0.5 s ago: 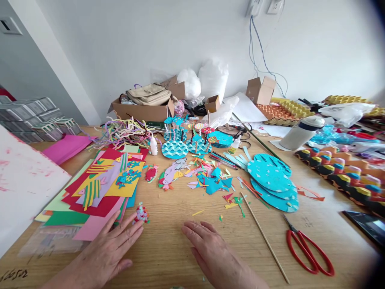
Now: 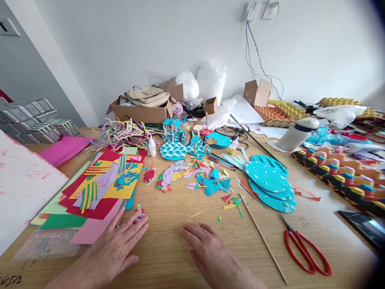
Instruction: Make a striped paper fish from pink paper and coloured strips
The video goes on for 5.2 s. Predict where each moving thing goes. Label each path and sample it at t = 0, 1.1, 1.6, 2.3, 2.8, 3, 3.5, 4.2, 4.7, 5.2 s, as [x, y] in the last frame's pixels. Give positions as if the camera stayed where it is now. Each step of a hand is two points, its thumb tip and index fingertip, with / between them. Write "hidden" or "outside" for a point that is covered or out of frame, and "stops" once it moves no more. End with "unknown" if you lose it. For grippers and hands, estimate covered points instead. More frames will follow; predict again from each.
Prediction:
left hand: [141, 256]/[151, 225] [135, 228]/[144, 213] [151, 252]/[150, 266] [184, 236]/[195, 223] [183, 247]/[193, 227] [183, 247]/[194, 228] [184, 249]/[193, 229] [181, 240]/[189, 230] [179, 239]/[188, 228] [175, 233]/[185, 227]
right hand: [196, 251]/[178, 237] [191, 253]/[176, 246] [180, 254]/[180, 260] [174, 248]/[167, 245] [168, 252]/[165, 249] [168, 253]/[165, 250] [168, 253]/[165, 248] [171, 251]/[169, 252] [174, 251]/[168, 255] [172, 249]/[166, 253]

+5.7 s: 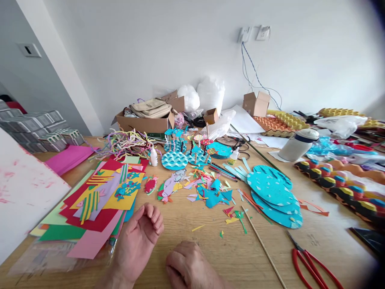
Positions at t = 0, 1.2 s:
left hand: [148, 207]/[146, 218] [159, 215]/[170, 201]

